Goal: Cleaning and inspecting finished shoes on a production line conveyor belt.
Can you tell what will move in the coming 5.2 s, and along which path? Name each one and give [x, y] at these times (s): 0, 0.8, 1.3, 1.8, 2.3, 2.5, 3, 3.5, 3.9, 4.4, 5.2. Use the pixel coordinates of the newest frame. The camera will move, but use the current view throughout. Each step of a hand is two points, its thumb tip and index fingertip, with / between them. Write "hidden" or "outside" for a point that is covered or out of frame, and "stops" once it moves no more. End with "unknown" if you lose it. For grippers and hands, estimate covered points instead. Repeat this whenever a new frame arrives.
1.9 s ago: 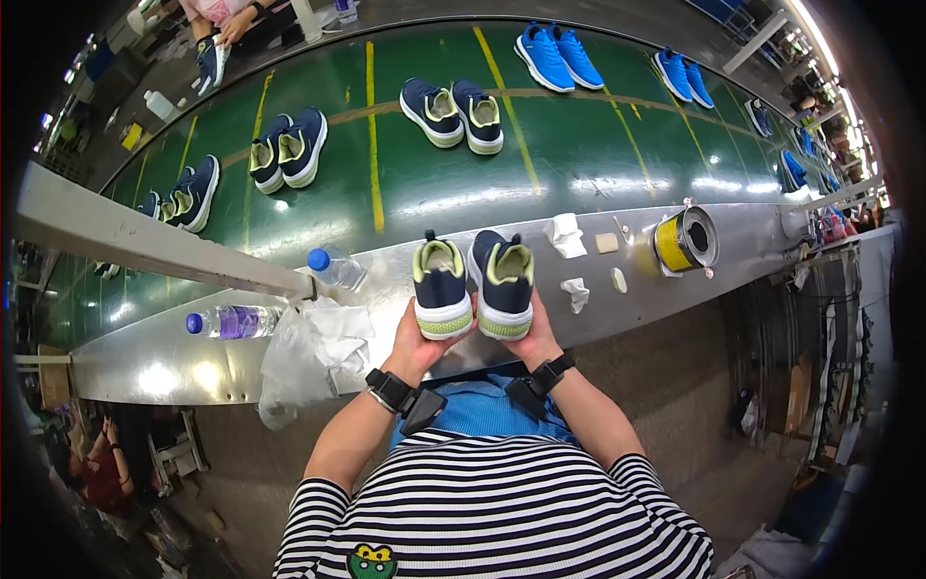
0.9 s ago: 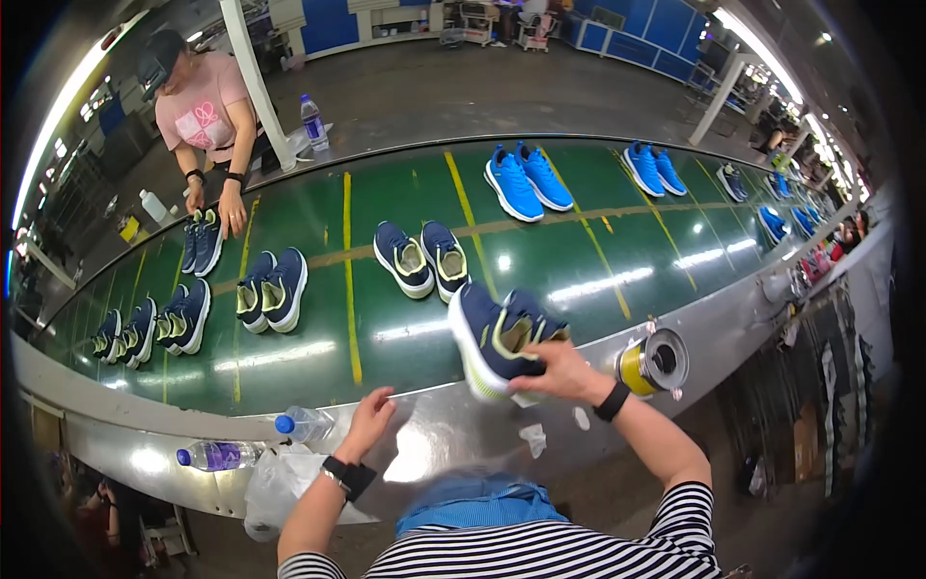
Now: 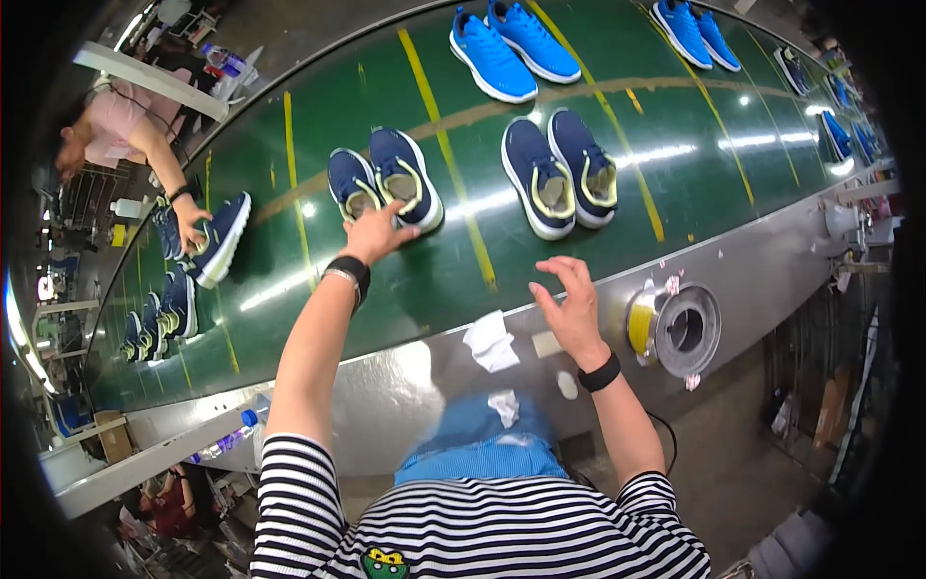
navy sneaker with white sole and lime trim: [354, 188] [350, 404] [365, 400] [383, 413] [379, 420] [382, 421] [363, 434] [346, 439] [356, 417] [329, 438] [329, 438]
navy sneaker with white sole and lime trim: [405, 178] [400, 406] [423, 394] [444, 401] [450, 407] [450, 413] [443, 429] [428, 434] [422, 418] [410, 456] [439, 427]
larger folded white tissue: [491, 342] [514, 357] stops
left hand: [415, 234]/[402, 203] [395, 469]/[393, 453] [365, 432]/[368, 417] [378, 432]/[385, 418] [373, 444]/[377, 430] [375, 446]/[379, 431] [356, 455]/[351, 423] [345, 459]/[329, 424] [352, 444]/[338, 413] [377, 410]/[377, 390] [428, 430]/[412, 398]
right hand: [539, 286]/[547, 265] [528, 376]/[524, 355] [437, 419]/[434, 395] [461, 419]/[456, 408] [465, 424]/[460, 404] [464, 429]/[457, 409] [456, 449]/[452, 411] [447, 458]/[448, 415] [441, 440]/[442, 405] [432, 471]/[434, 431] [497, 407]/[488, 396]

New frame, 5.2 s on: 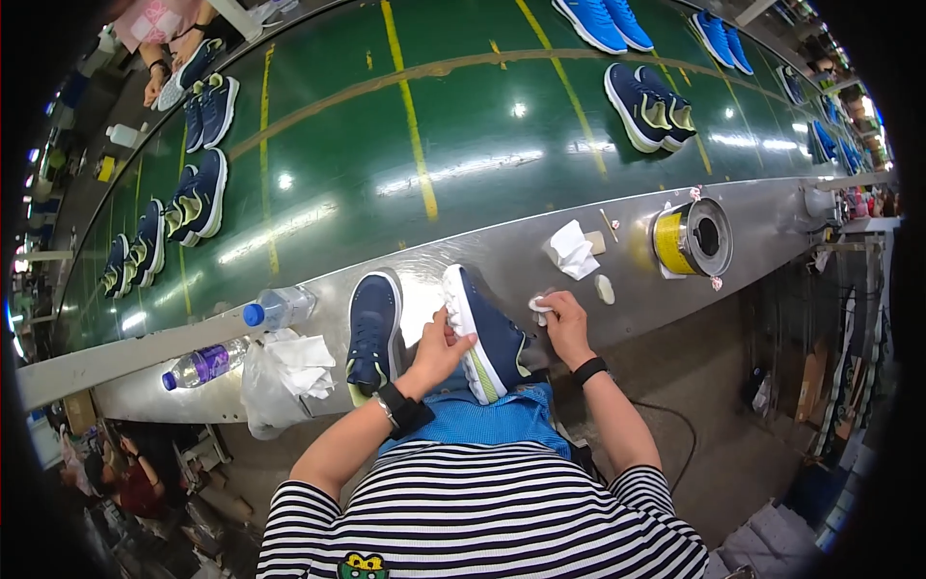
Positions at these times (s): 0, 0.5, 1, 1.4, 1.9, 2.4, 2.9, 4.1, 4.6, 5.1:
navy sneaker with white sole and lime trim: [373, 333] [373, 333] [373, 333] [373, 333] [376, 329] [374, 333] [389, 336] [386, 345] [384, 333] [363, 311]
navy sneaker with white sole and lime trim: [485, 333] [484, 336] [473, 338] [438, 328] [435, 326] [437, 319] [443, 330] [456, 335] [453, 316] [446, 291]
small crumpled white cloth: [541, 305] [453, 272] [446, 323] [519, 281] [511, 289] stops
left hand: [472, 338]/[450, 308] [466, 344]/[452, 308] [455, 346]/[451, 319] [399, 366]/[400, 333] [374, 378]/[376, 350] [384, 376]/[340, 336] [370, 349]/[362, 325] [368, 368]/[359, 332] [350, 337]/[362, 324] [328, 306]/[361, 300]
right hand: [545, 311]/[538, 298] [456, 273]/[450, 269] [472, 318]/[459, 313] [533, 317]/[530, 279] [451, 363]/[461, 306] [474, 356]/[484, 298] [459, 338]/[465, 297] [486, 359]/[475, 309] [481, 304]/[469, 295] [479, 263]/[453, 269]

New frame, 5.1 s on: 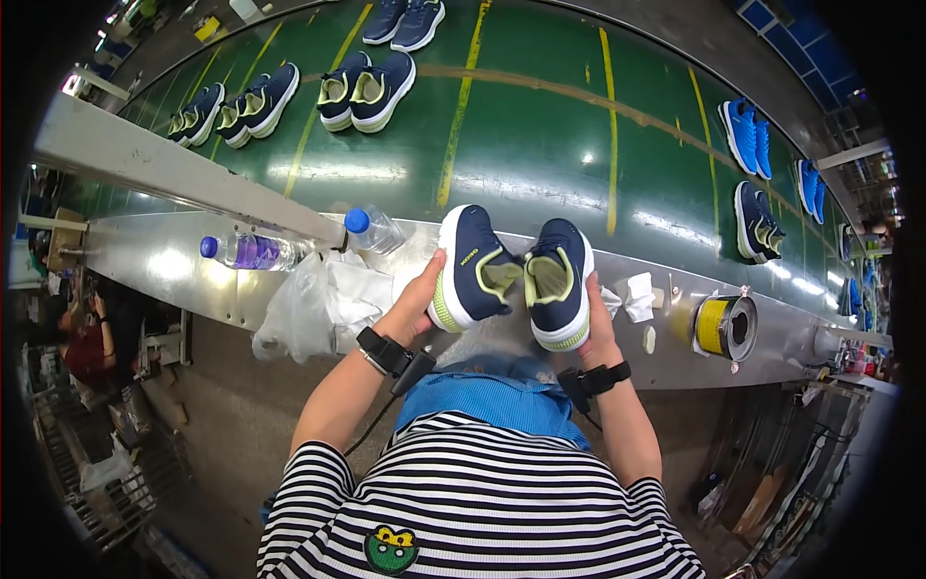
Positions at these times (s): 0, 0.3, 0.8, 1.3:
navy sneaker with white sole and lime trim: [472, 269] [478, 257] [473, 259] [511, 252]
navy sneaker with white sole and lime trim: [558, 284] [541, 266] [549, 260] [556, 328]
left hand: [441, 249]/[466, 260] [447, 244]/[482, 246] [449, 253]/[482, 254] [523, 348]/[566, 279]
right hand: [591, 273]/[561, 269] [574, 261]/[542, 251] [569, 266]/[535, 256] [567, 303]/[539, 301]

